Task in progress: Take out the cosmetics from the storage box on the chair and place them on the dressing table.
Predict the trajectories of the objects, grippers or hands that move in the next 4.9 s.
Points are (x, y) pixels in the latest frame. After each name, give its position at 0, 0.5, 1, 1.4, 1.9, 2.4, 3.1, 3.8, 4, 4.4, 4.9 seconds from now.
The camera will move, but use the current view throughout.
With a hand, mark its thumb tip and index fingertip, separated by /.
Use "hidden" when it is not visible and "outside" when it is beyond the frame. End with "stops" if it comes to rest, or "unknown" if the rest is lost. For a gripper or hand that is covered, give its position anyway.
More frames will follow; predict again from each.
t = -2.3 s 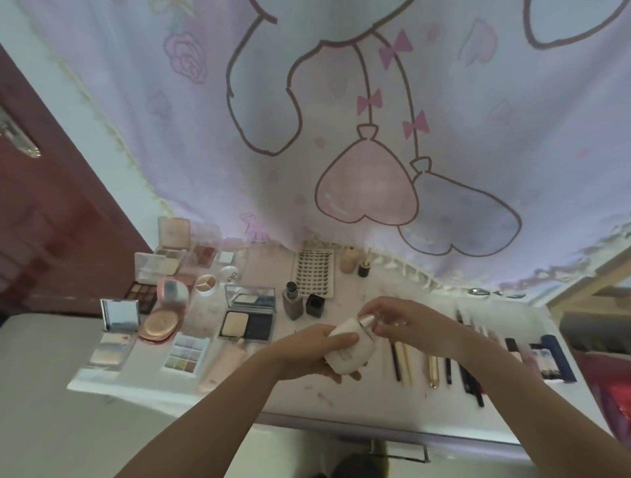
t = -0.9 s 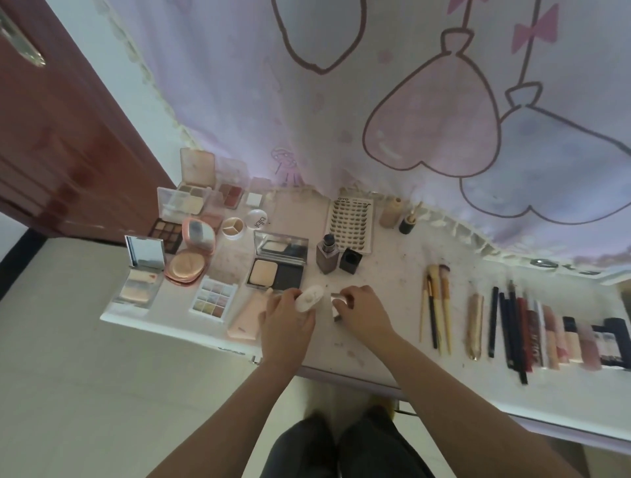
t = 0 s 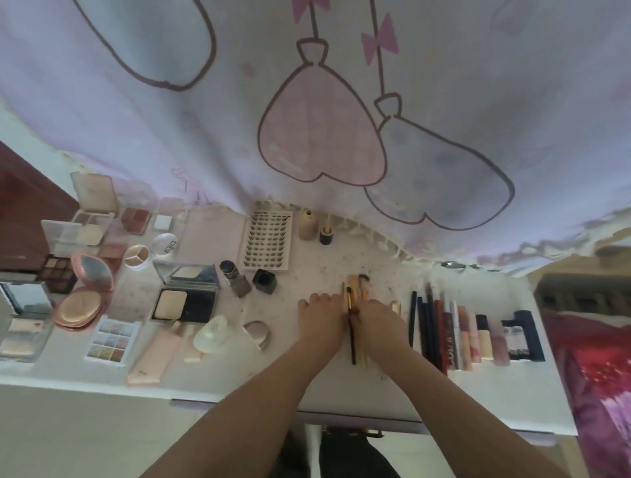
thin wooden brush: (343, 294) (296, 302) (294, 319) (292, 337) stops
black-handled thin brush: (351, 325) (310, 325) (290, 341) (300, 335) stops
beige fluffy brush: (355, 288) (355, 288) (357, 287) (360, 286) (311, 306) (319, 336) stops
dark-tipped wooden brush: (366, 291) (366, 291) (362, 281) (373, 317) (325, 328) (322, 377) stops
gold mascara tube: (396, 309) (396, 309) (396, 309) (396, 309) (396, 309) (396, 309) (374, 307) (370, 332) (366, 329) (378, 321) (374, 327)
left hand: (336, 305)/(334, 304) (292, 310)/(291, 304) (300, 303)/(294, 297) (350, 296)/(343, 290) (308, 307)/(300, 300) (378, 315)/(363, 307) (369, 313)/(366, 320) (361, 329)/(360, 349) (362, 322)/(358, 340) (372, 315)/(364, 329) (367, 317)/(361, 339)
right hand: (356, 308)/(353, 313) (317, 309)/(321, 316) (337, 289)/(347, 294) (375, 299)/(377, 306) (325, 307)/(330, 311) (391, 282)/(403, 287) (368, 282)/(382, 298) (371, 307)/(379, 330) (372, 315)/(372, 324) (384, 293)/(384, 320) (384, 311)/(385, 321)

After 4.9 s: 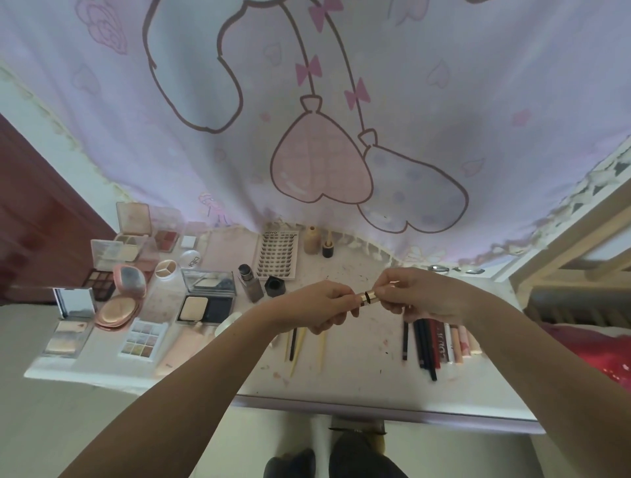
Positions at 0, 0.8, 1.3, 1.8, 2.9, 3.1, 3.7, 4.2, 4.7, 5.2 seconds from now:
gold mascara tube: (363, 299) (331, 314) (335, 316) hidden (316, 321) stops
gold-handled mascara wand: hidden (393, 302) (353, 322) (352, 294) (336, 305) stops
black brow pencil: (405, 340) (405, 340) (405, 340) (405, 340) (388, 335) (359, 340) (349, 308) (344, 294) (345, 306) (345, 306)
black pencil cap: hidden hidden hidden hidden (412, 284) (415, 286) (367, 310) (354, 314) (342, 317) (342, 317)
slim black eyeliner pencil: (419, 345) (419, 345) (419, 345) (419, 345) (419, 345) (419, 345) (419, 345) (419, 345) (410, 308) (399, 306)
left hand: (360, 298)/(355, 316) (334, 314)/(337, 320) (336, 318)/(323, 303) (356, 309)/(349, 307) (390, 333)/(383, 348) (362, 340)/(356, 352) (336, 326)/(330, 330) (355, 314)/(345, 314) (404, 321)/(396, 320) (395, 311)/(387, 326)
right hand: (373, 293)/(375, 301) (395, 312)/(387, 309) (348, 327)/(357, 332) (373, 309)/(381, 317) (412, 275)/(408, 285) (420, 280)/(414, 286) (369, 314)/(376, 316) (381, 303)/(388, 312) (414, 297)/(416, 303) (398, 288)/(398, 300)

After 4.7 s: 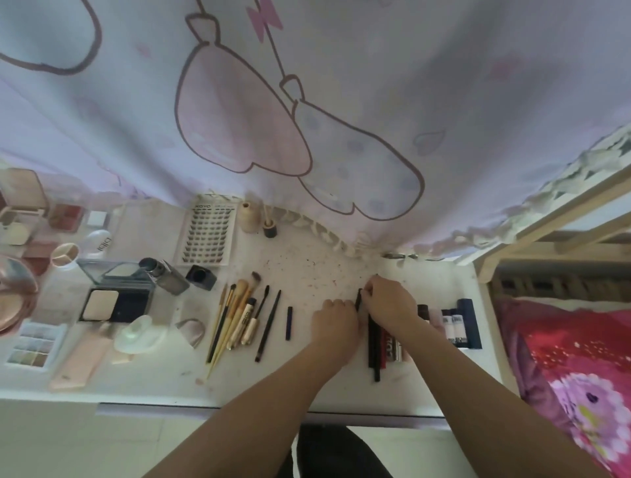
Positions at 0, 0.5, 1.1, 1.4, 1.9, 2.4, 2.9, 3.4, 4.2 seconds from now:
slim black eyeliner pencil: (358, 301) (329, 318) (290, 333) (273, 336) (271, 332) stops
slim black eyeliner cap: hidden hidden (314, 322) (296, 321) (280, 320) stops
black makeup pen: (372, 341) (372, 341) (372, 341) (372, 341) (372, 341) (363, 311) (302, 369) (298, 313) (278, 325)
black pen cap: hidden hidden hidden hidden hidden hidden (367, 308) (313, 325) (293, 318)
long black wooden pencil: (378, 350) (378, 350) (378, 350) (378, 350) (378, 350) (378, 350) (378, 350) (378, 350) (376, 328)
left hand: (353, 312)/(345, 310) (336, 310)/(325, 327) (298, 316)/(292, 328) (278, 316)/(276, 325) (350, 311)/(343, 309) (360, 311)/(349, 312) (315, 348)/(305, 364) (290, 318)/(287, 326) (376, 304)/(364, 307)
right hand: (365, 285)/(368, 292) (344, 279)/(342, 295) (332, 321)/(335, 324) (305, 318)/(312, 331) (372, 287)/(374, 298) (354, 285)/(364, 301) (379, 282)/(373, 291) (319, 313)/(330, 317) (378, 270)/(389, 272)

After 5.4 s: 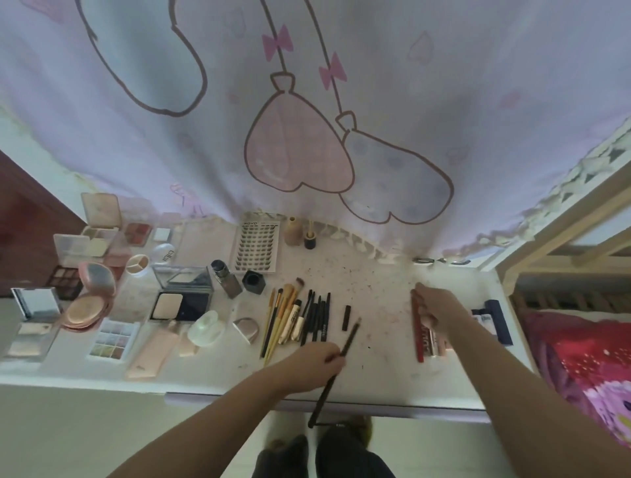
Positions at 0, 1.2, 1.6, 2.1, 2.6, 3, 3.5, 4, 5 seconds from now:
long black wooden pencil: (335, 372) (337, 314) stops
clear pencil cap: (419, 289) (348, 310) (341, 314) (341, 314) hidden hidden hidden hidden hidden
red eyeliner pen: (417, 327) (417, 327) (424, 318) (406, 306) (361, 326) (335, 354) (356, 312) (360, 306) (360, 306)
red pen cap: hidden hidden hidden hidden hidden (407, 282) (369, 307) (359, 313) (359, 313)
reddish-brown mascara tube: (426, 341) (426, 341) (426, 341) (426, 341) (426, 341) (426, 341) (426, 341) (426, 341) (371, 310)
left hand: (348, 360)/(341, 372) (333, 300)/(329, 304) (416, 310)/(410, 313) (397, 306)/(390, 311) (371, 305)/(369, 321) (347, 333)/(343, 345) (354, 298)/(344, 308) (350, 286)/(341, 292) (373, 313)/(363, 318)
right hand: (412, 287)/(409, 295) (347, 299)/(358, 309) (426, 290)/(426, 302) (395, 286)/(402, 301) (373, 287)/(370, 298) (411, 277)/(410, 283) (369, 301)/(375, 307) (372, 281)/(378, 290) (382, 285)/(399, 311)

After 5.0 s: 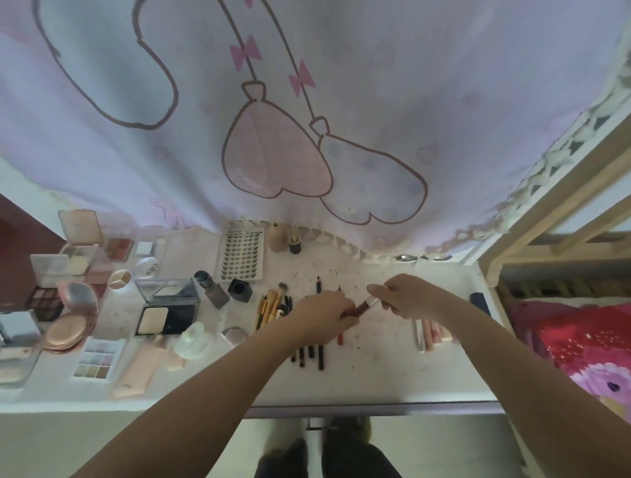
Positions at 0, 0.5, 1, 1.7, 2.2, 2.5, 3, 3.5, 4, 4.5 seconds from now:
reddish-brown mascara tube: (357, 310) (349, 343) (410, 335) (377, 311) (360, 305) (355, 305) (356, 307) stops
white-handled red mascara wand: hidden hidden hidden (436, 321) (386, 301) (368, 303) (372, 296) stops
silver mascara tube: (420, 335) (420, 335) (420, 335) (420, 335) (420, 335) (420, 335) (420, 335) (412, 307) (411, 294) (419, 302)
left hand: (359, 313)/(350, 319) (349, 336)/(349, 335) (389, 334)/(393, 331) (365, 317)/(361, 319) (357, 305)/(341, 305) (353, 307)/(335, 306) (381, 300)/(369, 299) (414, 306)/(397, 311) (393, 299)/(395, 297) (404, 303)/(403, 301)
right hand: (366, 285)/(384, 310) (373, 321)/(373, 324) (411, 311)/(418, 327) (426, 324)/(419, 333) (376, 320)/(376, 332) (359, 319)/(364, 331) (401, 283)/(406, 290) (401, 283)/(412, 292) (413, 283)/(413, 285) (417, 285)/(425, 302)

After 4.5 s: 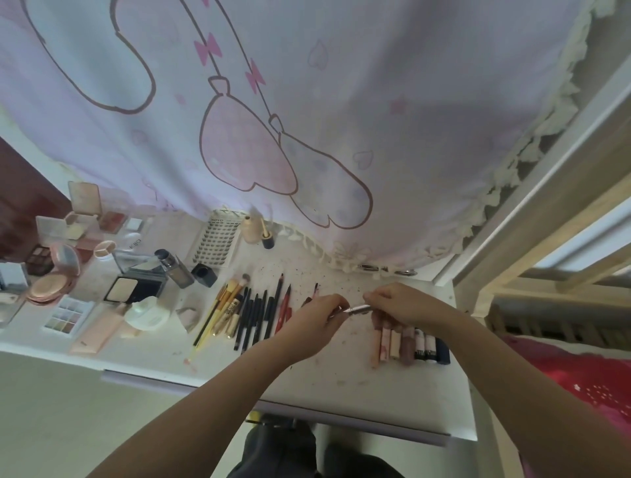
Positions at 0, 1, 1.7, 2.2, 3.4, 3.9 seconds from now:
silver mascara tube: (354, 310) (345, 319) (274, 290) (279, 246) stops
silver-handled mascara wand: hidden hidden (334, 279) (301, 254) (296, 251) (296, 251)
slim peach cosmetic tube: (376, 347) (376, 347) (376, 347) (376, 347) (376, 347) (376, 328)
left hand: (346, 311)/(348, 309) (341, 319)/(345, 320) (276, 280)/(278, 277) (284, 250)/(284, 245) (284, 263)/(282, 257) (374, 328)/(360, 328)
right hand: (361, 294)/(366, 312) (360, 309)/(359, 311) (340, 291)/(333, 291) (300, 262)/(298, 262) (341, 285)/(337, 285) (382, 314)/(374, 312)

